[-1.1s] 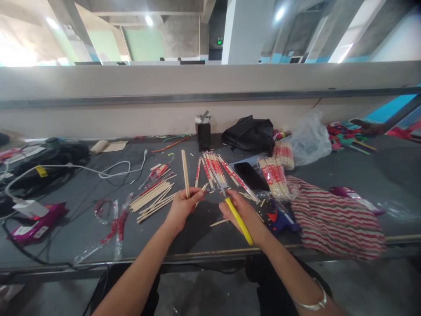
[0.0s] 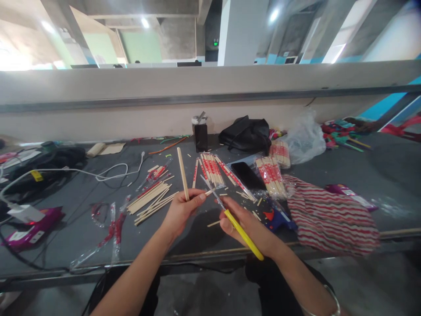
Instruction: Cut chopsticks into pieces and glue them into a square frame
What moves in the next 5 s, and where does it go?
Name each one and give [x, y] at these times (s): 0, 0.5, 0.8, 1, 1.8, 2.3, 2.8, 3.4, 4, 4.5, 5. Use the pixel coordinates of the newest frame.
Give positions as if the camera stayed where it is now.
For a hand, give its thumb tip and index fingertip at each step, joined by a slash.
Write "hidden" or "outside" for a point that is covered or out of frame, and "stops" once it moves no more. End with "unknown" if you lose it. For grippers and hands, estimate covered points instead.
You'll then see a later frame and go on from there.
yellow and red scissors: [227, 212] [230, 214] [223, 211] [232, 207] [237, 205] [231, 209] [229, 197] [226, 206] [226, 207] [223, 211] [223, 212]
pair of wooden chopsticks: [184, 176] [186, 177] [184, 175] [184, 176] [193, 181] [205, 188] [183, 183] [184, 179] [190, 179] stops
short chopstick piece: [210, 192] [211, 195] [207, 191] [207, 194] [215, 206] [215, 215] [202, 194] [203, 201] stops
left hand: [207, 196]/[207, 196] [210, 197]/[210, 200] [205, 193]/[205, 197] [206, 195]/[206, 200] [215, 207]/[211, 212] [215, 210]/[214, 214] [205, 194]/[208, 197] [204, 195]/[206, 204] [209, 198]/[208, 209] [209, 199]/[208, 209] [209, 200]/[204, 211]
right hand: [219, 221]/[215, 205] [220, 217]/[217, 210] [215, 212]/[215, 211] [219, 208]/[219, 203] [224, 207]/[222, 195] [222, 212]/[218, 201] [212, 200]/[215, 189] [208, 211]/[212, 194] [209, 211]/[213, 197] [208, 213]/[211, 200] [209, 214]/[210, 200]

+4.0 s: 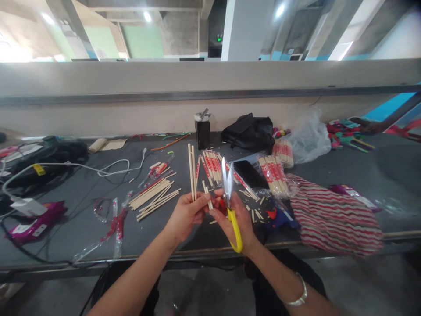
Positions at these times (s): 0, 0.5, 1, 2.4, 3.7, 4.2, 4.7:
yellow and red scissors: [229, 205] [226, 208] [226, 209] [234, 223] [221, 220] [210, 216] [214, 209]
pair of wooden chopsticks: [193, 176] [193, 176] [192, 176] [210, 190] [219, 206] [217, 205] [186, 182]
short chopstick piece: [208, 197] [209, 196] [208, 198] [205, 210] hidden hidden hidden
left hand: [212, 196]/[211, 206] [212, 196]/[211, 206] [213, 198]/[207, 208] [210, 214]/[204, 225] [199, 215]/[194, 224] [193, 214]/[192, 219] [174, 190]/[171, 197]
right hand: [212, 209]/[216, 194] [211, 210]/[214, 197] [212, 212]/[213, 197] [225, 233]/[221, 221] [219, 227]/[213, 224] [211, 223]/[210, 229] [217, 213]/[212, 210]

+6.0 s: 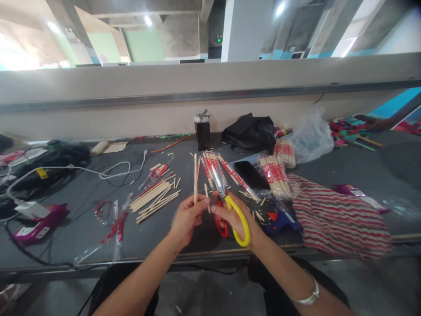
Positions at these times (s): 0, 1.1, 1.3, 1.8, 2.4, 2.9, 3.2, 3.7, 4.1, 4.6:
yellow and red scissors: [225, 201] [229, 198] [229, 198] [227, 191] [226, 196] [231, 193] [234, 202] [231, 208] [230, 210] [219, 208]
pair of wooden chopsticks: [196, 183] [181, 168] [185, 165] [187, 173] [198, 181] [202, 189] [191, 181] [192, 183] [192, 184] [176, 179]
short chopstick piece: [207, 197] hidden hidden [204, 190] [214, 191] [215, 193] [210, 185] [212, 189] [213, 190] [196, 186]
left hand: [207, 199]/[206, 202] [175, 183]/[174, 182] [179, 178]/[176, 180] [205, 189]/[202, 193] [217, 196]/[214, 199] [216, 197]/[214, 202] [207, 191]/[206, 196] [207, 195]/[207, 198] [207, 197]/[208, 200] [193, 191]/[191, 196]
right hand: [212, 207]/[214, 195] [217, 203]/[218, 193] [217, 203]/[218, 193] [210, 199]/[216, 184] [215, 203]/[215, 191] [219, 198]/[218, 189] [221, 207]/[219, 196] [219, 214]/[217, 197] [219, 211]/[217, 201] [211, 203]/[209, 199]

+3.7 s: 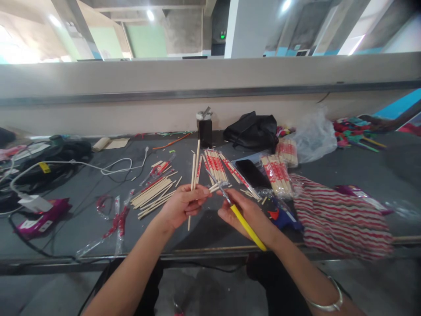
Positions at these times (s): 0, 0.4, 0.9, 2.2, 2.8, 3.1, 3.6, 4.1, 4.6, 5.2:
yellow and red scissors: [232, 206] [232, 208] [220, 206] [228, 211] [227, 213] [239, 198] [229, 204] [229, 202] [227, 202] [231, 210]
pair of wooden chopsticks: [194, 180] [194, 182] [178, 176] [198, 187] [200, 191] [193, 182] [187, 182] [195, 186] [197, 183] [206, 180]
short chopstick piece: [214, 186] [215, 188] [198, 183] [212, 210] [212, 213] [214, 189] [202, 191] [208, 193] [210, 193] [202, 197]
left hand: [209, 193]/[209, 195] [209, 194]/[209, 197] [195, 189]/[193, 193] [209, 208]/[205, 209] [212, 209]/[205, 210] [211, 190]/[211, 193] [205, 185]/[208, 191] [212, 190]/[211, 198] [213, 189]/[213, 200] [208, 198]/[200, 208]
right hand: [221, 211]/[219, 194] [221, 209]/[218, 198] [213, 201]/[211, 196] [217, 215]/[212, 200] [218, 214]/[212, 207] [222, 198]/[224, 190] [213, 207]/[216, 189] [214, 206]/[217, 191] [211, 205]/[214, 194] [222, 214]/[218, 206]

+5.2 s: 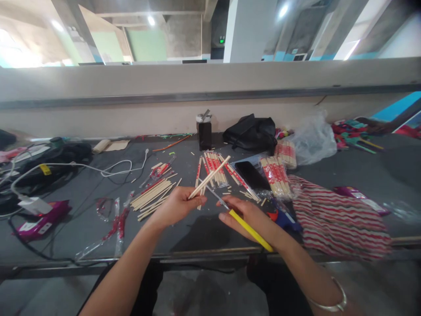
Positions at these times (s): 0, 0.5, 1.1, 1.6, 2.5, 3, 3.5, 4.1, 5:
yellow and red scissors: [231, 212] [227, 215] [224, 217] [214, 211] [217, 212] [216, 207] [225, 201] [239, 196] [245, 198]
pair of wooden chopsticks: [205, 182] [214, 195] [223, 203] [214, 196] [223, 201] [181, 170] [170, 154] [197, 176] [215, 177]
left hand: [207, 199]/[200, 209] [207, 206]/[202, 215] [199, 206]/[200, 210] [193, 202]/[192, 206] [195, 205]/[198, 206] [174, 180]/[172, 188] [179, 168]/[184, 172] [206, 190]/[211, 196] [210, 192]/[213, 206]
right hand: [221, 215]/[217, 207] [221, 222]/[215, 210] [219, 219]/[214, 214] [214, 213]/[209, 204] [220, 213]/[213, 210] [216, 209]/[216, 204] [223, 203]/[224, 197] [232, 195]/[232, 190] [234, 199]/[230, 188]

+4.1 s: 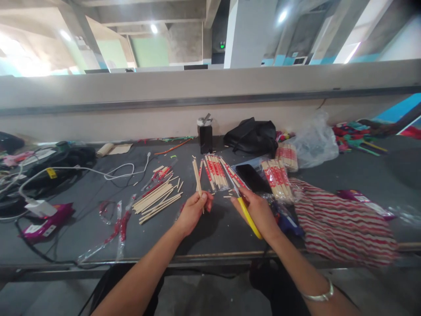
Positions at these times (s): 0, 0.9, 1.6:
yellow and red scissors: [240, 199] [245, 202] [251, 213]
pair of wooden chopsticks: [198, 179] [216, 181] [226, 199]
left hand: [207, 193]/[212, 199] [211, 195]/[214, 209] [213, 210]/[202, 222]
right hand: [233, 198]/[233, 193] [235, 202]/[231, 191] [239, 212]/[233, 201]

